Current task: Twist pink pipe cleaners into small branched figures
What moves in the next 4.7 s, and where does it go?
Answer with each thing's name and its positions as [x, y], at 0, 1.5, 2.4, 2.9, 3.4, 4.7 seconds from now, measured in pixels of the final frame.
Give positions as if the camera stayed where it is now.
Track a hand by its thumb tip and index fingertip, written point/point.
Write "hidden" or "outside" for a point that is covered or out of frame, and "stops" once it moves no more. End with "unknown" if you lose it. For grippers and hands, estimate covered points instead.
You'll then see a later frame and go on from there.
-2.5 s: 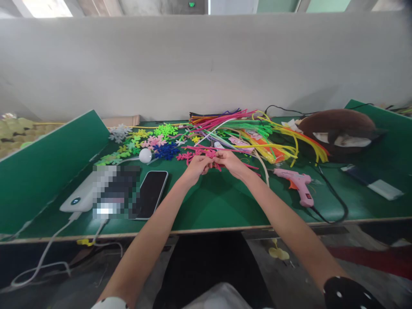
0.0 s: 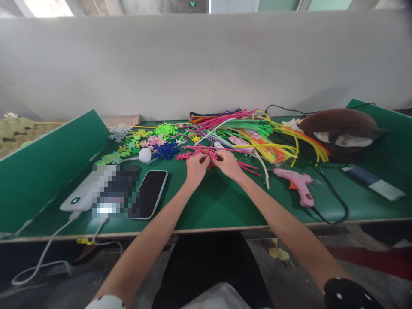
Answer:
left hand: [208, 157]/[211, 161] [209, 159]/[213, 157] [213, 158]/[217, 155] [212, 156]/[214, 155] [211, 158]/[211, 162] [209, 161]/[206, 164]
right hand: [212, 159]/[216, 164] [213, 151]/[218, 155] [216, 159]/[216, 155] [216, 159]/[216, 155] [213, 160]/[216, 159] [213, 161]/[211, 163]

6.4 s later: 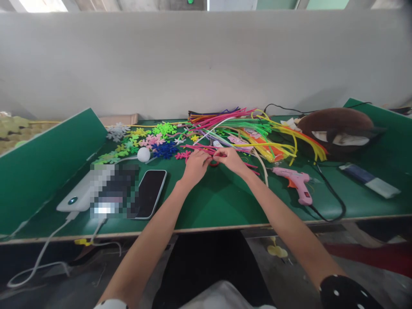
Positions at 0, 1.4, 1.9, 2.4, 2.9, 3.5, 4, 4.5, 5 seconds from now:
left hand: [210, 158]/[212, 161] [209, 155]/[206, 161] [211, 157]/[212, 159] [208, 156]/[208, 161] [212, 160]/[210, 167] [215, 160]/[213, 152] [210, 155]/[211, 161] [211, 158]/[212, 154] [212, 160]/[213, 166]

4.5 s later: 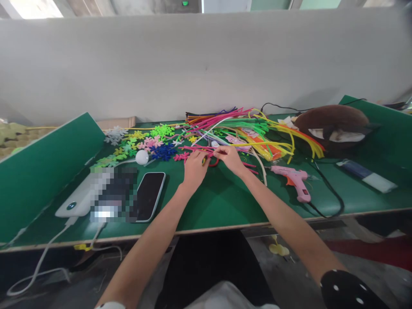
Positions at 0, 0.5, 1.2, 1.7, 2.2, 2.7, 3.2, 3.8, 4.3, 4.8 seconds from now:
left hand: [209, 158]/[210, 155] [210, 160]/[211, 166] [211, 161]/[211, 162] [210, 163]/[210, 169] [210, 159]/[206, 164] [213, 161]/[214, 165] [213, 162]/[213, 165] [210, 161]/[212, 167] [214, 164]/[213, 168] [209, 158]/[210, 158]
right hand: [213, 153]/[213, 157] [214, 156]/[213, 159] [212, 157]/[212, 160] [215, 161]/[216, 164] [211, 156]/[211, 161] [215, 152]/[213, 146] [211, 157]/[211, 146] [211, 156]/[212, 153] [213, 154]/[213, 149] [212, 154]/[213, 155]

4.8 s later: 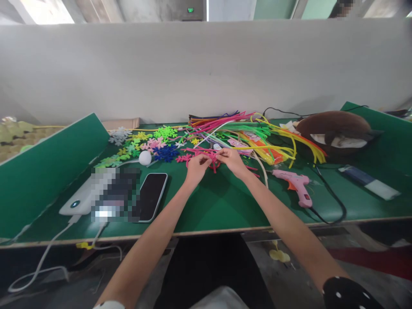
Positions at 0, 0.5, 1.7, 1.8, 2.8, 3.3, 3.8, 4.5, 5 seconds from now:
right hand: [214, 156]/[215, 157] [212, 156]/[213, 159] [212, 157]/[213, 159] [212, 157]/[215, 160] [212, 155]/[214, 160] [211, 158]/[213, 160] [212, 157]/[215, 160] [210, 160]/[210, 162] [211, 161]/[209, 164]

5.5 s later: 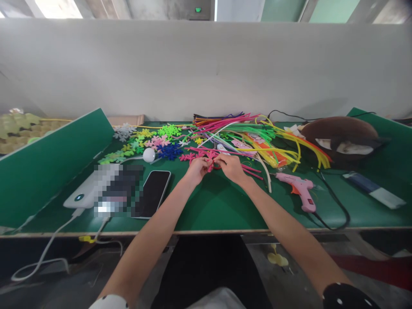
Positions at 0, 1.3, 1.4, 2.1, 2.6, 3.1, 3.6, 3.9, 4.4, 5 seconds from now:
pink pipe-cleaner snowflake: [212, 161] [216, 155] [217, 155] [215, 156] [216, 157] [213, 152] [190, 156] [190, 154] [188, 155] [186, 156]
long pink pipe cleaner: hidden hidden hidden [224, 156] [224, 156] [224, 156] [223, 156] [224, 156] [224, 152] [226, 141]
left hand: [214, 162]/[210, 163] [219, 158]/[215, 160] [220, 160]/[215, 161] [216, 163]/[216, 164] [217, 164]/[218, 167] [209, 158]/[211, 160] [189, 157]/[189, 156] [189, 156]/[191, 157] [189, 155]/[192, 157] [206, 163]/[210, 160]
right hand: [217, 160]/[213, 164] [218, 155]/[220, 159] [217, 156]/[218, 159] [217, 158]/[222, 154] [218, 157]/[220, 158] [222, 152]/[221, 153] [229, 159]/[224, 157] [227, 160]/[225, 160] [233, 153]/[229, 153] [236, 148]/[233, 148]

